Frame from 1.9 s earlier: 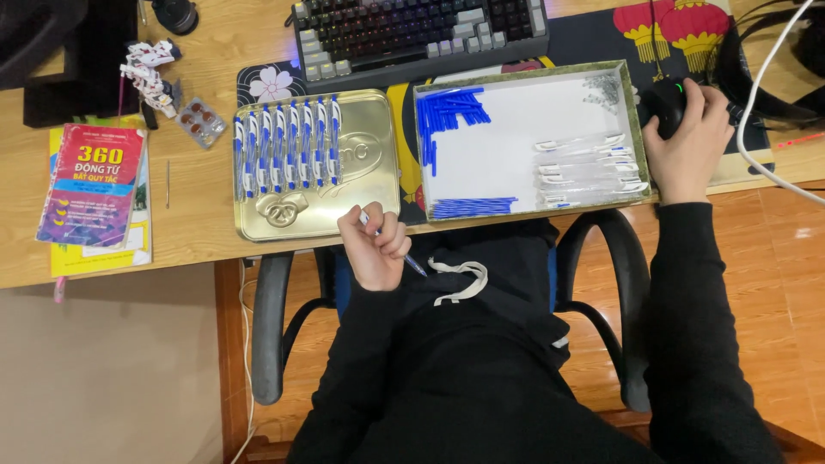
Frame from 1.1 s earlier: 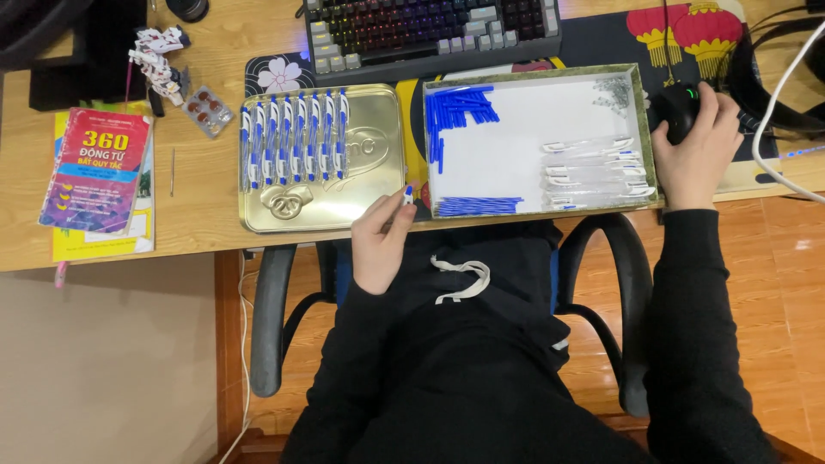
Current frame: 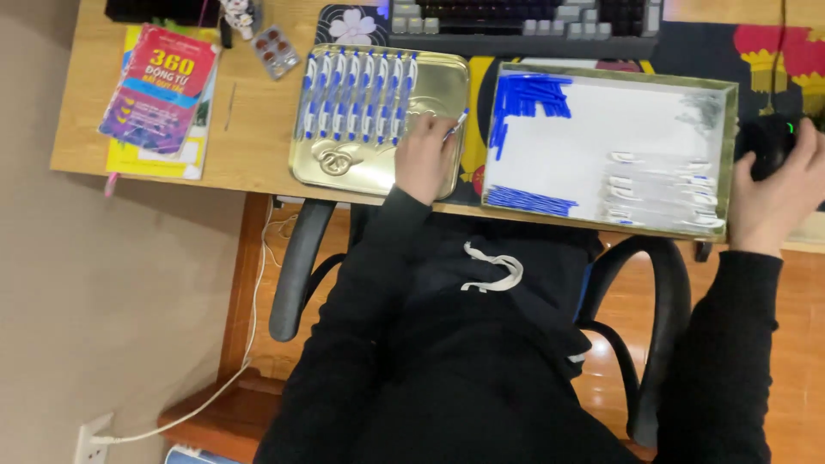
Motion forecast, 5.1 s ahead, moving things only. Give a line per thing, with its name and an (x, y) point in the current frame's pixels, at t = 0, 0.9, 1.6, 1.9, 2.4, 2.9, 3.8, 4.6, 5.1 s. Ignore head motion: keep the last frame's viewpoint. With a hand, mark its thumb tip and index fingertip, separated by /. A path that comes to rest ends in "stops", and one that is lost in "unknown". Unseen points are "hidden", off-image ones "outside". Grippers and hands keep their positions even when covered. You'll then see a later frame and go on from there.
blue and white pen: (450, 133) (436, 133) (455, 126) (440, 111) (416, 101) (413, 99) (409, 105) stops
clear pen barrel with white clip: (657, 160) (657, 160) (657, 160) (657, 160) (657, 160) (657, 160) (653, 146) (499, 160) (505, 172)
black computer mouse: (768, 148) (784, 155) (783, 149) (779, 149) (788, 151) (778, 163) stops
left hand: (451, 136)/(453, 125) (456, 139)/(439, 129) (433, 152)/(437, 136) (434, 148)/(436, 131) (428, 129)/(421, 117) (429, 130)/(416, 117) (464, 157)/(456, 133) (482, 192)/(493, 170) (486, 202)/(501, 163)
right hand: (759, 154)/(806, 121) (767, 156)/(804, 127) (765, 155)/(815, 127) (766, 154)/(815, 128) (792, 148)/outside (683, 185)/(681, 166) (648, 152)/(649, 142) (642, 126)/(649, 107) (638, 135)/(659, 111)

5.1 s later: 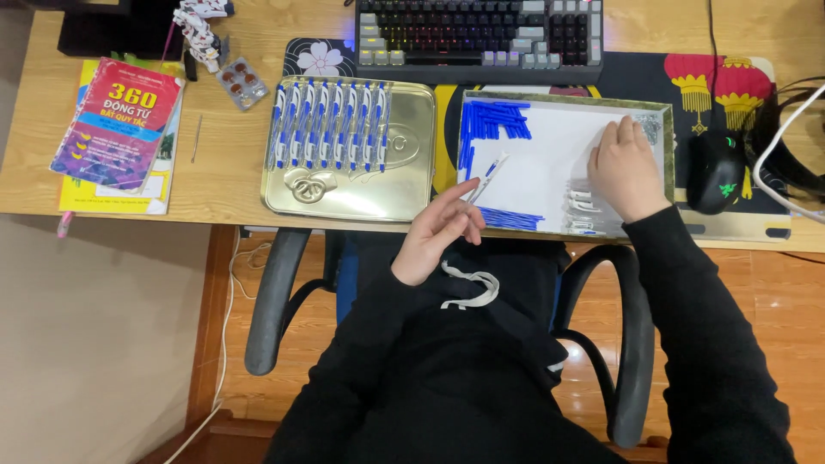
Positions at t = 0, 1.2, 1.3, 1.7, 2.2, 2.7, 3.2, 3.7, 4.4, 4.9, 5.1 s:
clear pen barrel with white clip: (478, 188) (473, 189) (475, 194) (478, 213) (482, 226) (477, 221) (475, 220) (474, 214) (477, 205) (463, 213) (465, 211)
left hand: (463, 218)/(475, 180) (459, 216)/(466, 175) (467, 223)/(472, 180) (475, 239)/(491, 207) (485, 234)/(492, 213) (471, 224)/(484, 205) (473, 226)/(485, 204) (470, 220)/(481, 198) (471, 211)/(487, 191) (463, 217)/(473, 199) (468, 218)/(477, 198)
right hand: (595, 149)/(611, 127) (614, 144)/(613, 140) (611, 142)/(609, 136) (596, 143)/(591, 141) (531, 174)/(524, 163) (512, 214)/(504, 203) (509, 212)/(498, 201) (505, 200)/(493, 182) (510, 193)/(495, 165) (489, 206)/(460, 180) (492, 208)/(460, 169)

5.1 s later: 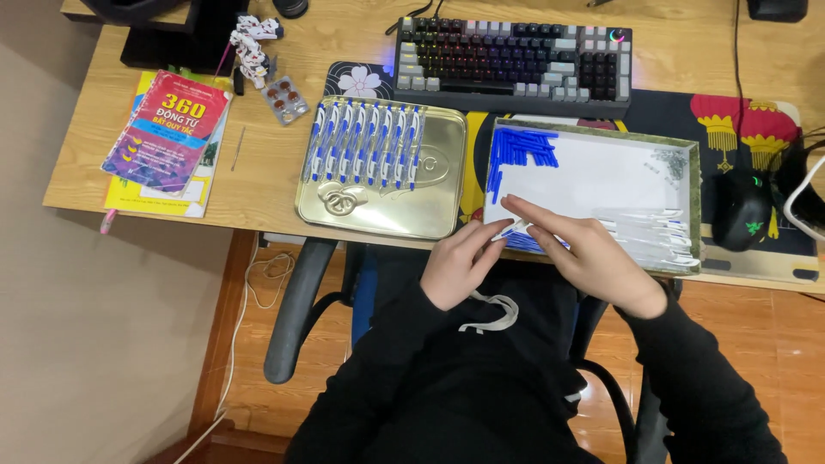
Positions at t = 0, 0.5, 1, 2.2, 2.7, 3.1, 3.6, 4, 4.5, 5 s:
clear pen barrel with white clip: (498, 235) (485, 232) (489, 232) (476, 231) (478, 232) (481, 231) (453, 212) (457, 213) (462, 216) (487, 242)
thin blue ink refill: hidden hidden (529, 240) (543, 212) (545, 211) (547, 215) hidden hidden hidden hidden
blue plastic pen plunger: hidden hidden hidden hidden hidden hidden hidden (498, 188) (524, 196) (530, 217)
left hand: (500, 242)/(511, 223) (494, 235)/(501, 217) (495, 237)/(501, 220) (493, 233)/(492, 223) (491, 233)/(507, 212) (489, 234)/(504, 214) (464, 211)/(465, 202) (468, 209)/(469, 198) (473, 214)/(479, 199) (507, 240)/(512, 225)
right hand: (530, 233)/(501, 193) (534, 219)/(530, 205) (527, 240)/(525, 237) (566, 211)/(561, 206) (570, 211)/(562, 205) (562, 216)/(552, 208) (564, 159)/(561, 155) (508, 193)/(504, 188) (532, 191)/(532, 191) (525, 228)/(521, 213)

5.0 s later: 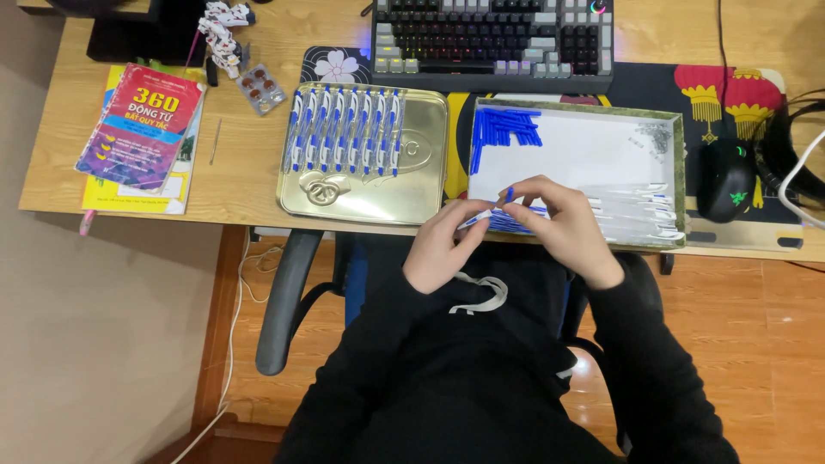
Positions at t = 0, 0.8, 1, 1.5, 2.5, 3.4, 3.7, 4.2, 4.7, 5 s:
clear pen barrel with white clip: (468, 223) (476, 235) (477, 237) (484, 242) (487, 231) (497, 220) (496, 223) (485, 204) (422, 149) (423, 142)
blue plastic pen plunger: (509, 196) (515, 220) (518, 223) (523, 228) (500, 221) hidden hidden hidden hidden hidden
left hand: (488, 220)/(493, 205) (497, 229)/(499, 219) (502, 230)/(503, 220) (507, 237)/(510, 228) (504, 236)/(491, 213) (493, 229)/(499, 212) (488, 229)/(498, 216) (473, 217)/(480, 200) (419, 162)/(426, 149) (425, 152)/(430, 138)
right hand: (505, 207)/(500, 192) (503, 229)/(504, 220) (512, 233)/(509, 218) (525, 229)/(524, 220) (506, 230)/(501, 222) (545, 201)/(512, 202) (533, 209)/(503, 214) (575, 192)/(533, 192) (571, 200)/(546, 192) (562, 210)/(549, 188)

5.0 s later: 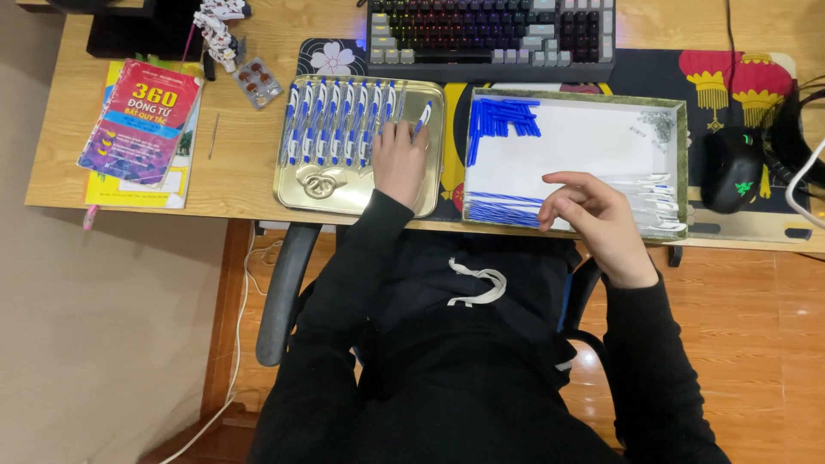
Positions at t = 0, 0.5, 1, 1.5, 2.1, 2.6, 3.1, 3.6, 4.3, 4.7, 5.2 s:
clear pen barrel with white clip: (416, 133) (403, 117) stops
clear pen barrel with white clip: (630, 179) (626, 179) (623, 179) (615, 164) (492, 194) (469, 223) (472, 212) (469, 217) (471, 213) stops
left hand: (420, 143)/(425, 129) (413, 128)/(407, 111) (418, 130)/(407, 113) (430, 183)/(436, 169) (470, 219)/(475, 193) (456, 214)/(466, 208) (479, 220)/(498, 191) (470, 221)/(489, 198) stops
right hand: (555, 200)/(542, 177) (603, 164)/(596, 152) (597, 186)/(596, 177) (599, 167)/(602, 161) (553, 191)/(544, 165) (644, 129)/(645, 131) (559, 161)/(558, 152) (501, 203)/(492, 200) (497, 209)/(489, 199) (504, 188)/(503, 181) (494, 206)/(502, 205)

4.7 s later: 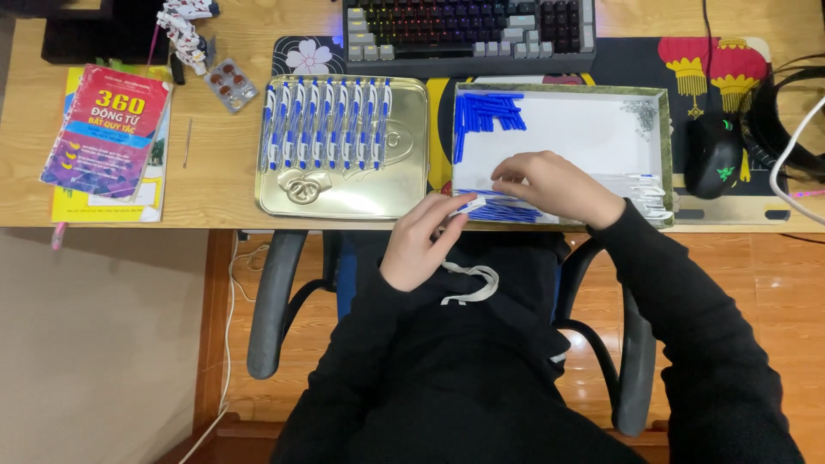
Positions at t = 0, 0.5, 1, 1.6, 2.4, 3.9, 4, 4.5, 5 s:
clear pen barrel with white clip: (458, 214) (459, 212) (457, 212) (442, 209) (445, 213) (439, 216) (438, 215) (443, 216) (457, 221)
blue plastic pen plunger: hidden hidden hidden hidden hidden (461, 152) (465, 156) (486, 169) (497, 196)
left hand: (463, 217)/(476, 194) (464, 217)/(476, 195) (462, 219)/(473, 197) (453, 205)/(462, 180) (463, 211)/(462, 206) (460, 215)/(458, 207) (459, 216)/(459, 208) (463, 215)/(463, 204) (476, 221)/(483, 209)
right hand: (495, 186)/(493, 178) (485, 203)/(491, 202) (492, 208)/(492, 208) (495, 198)/(490, 195) (498, 192)/(486, 193) (479, 169)/(468, 156) (483, 171)/(472, 161) (492, 166)/(497, 164) (490, 201)/(489, 189)

